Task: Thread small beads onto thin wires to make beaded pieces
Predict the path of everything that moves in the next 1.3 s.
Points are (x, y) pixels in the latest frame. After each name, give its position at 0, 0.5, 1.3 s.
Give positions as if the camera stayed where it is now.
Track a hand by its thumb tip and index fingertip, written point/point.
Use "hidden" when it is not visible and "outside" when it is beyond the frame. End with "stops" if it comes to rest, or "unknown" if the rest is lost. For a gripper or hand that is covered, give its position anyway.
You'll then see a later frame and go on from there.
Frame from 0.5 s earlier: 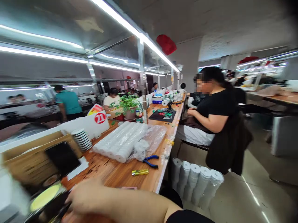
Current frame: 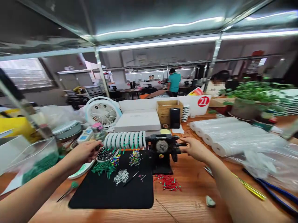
stack of white spools wound with green-beaded line: (125, 140) (125, 140) (115, 140)
left hand: (105, 140)/(105, 147) (98, 177)/(97, 176) (102, 141)/(108, 131)

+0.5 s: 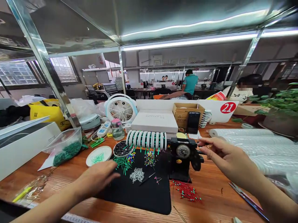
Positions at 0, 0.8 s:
stack of white spools wound with green-beaded line: (146, 140) (136, 137)
left hand: (118, 170)/(116, 169) (124, 136)/(129, 126)

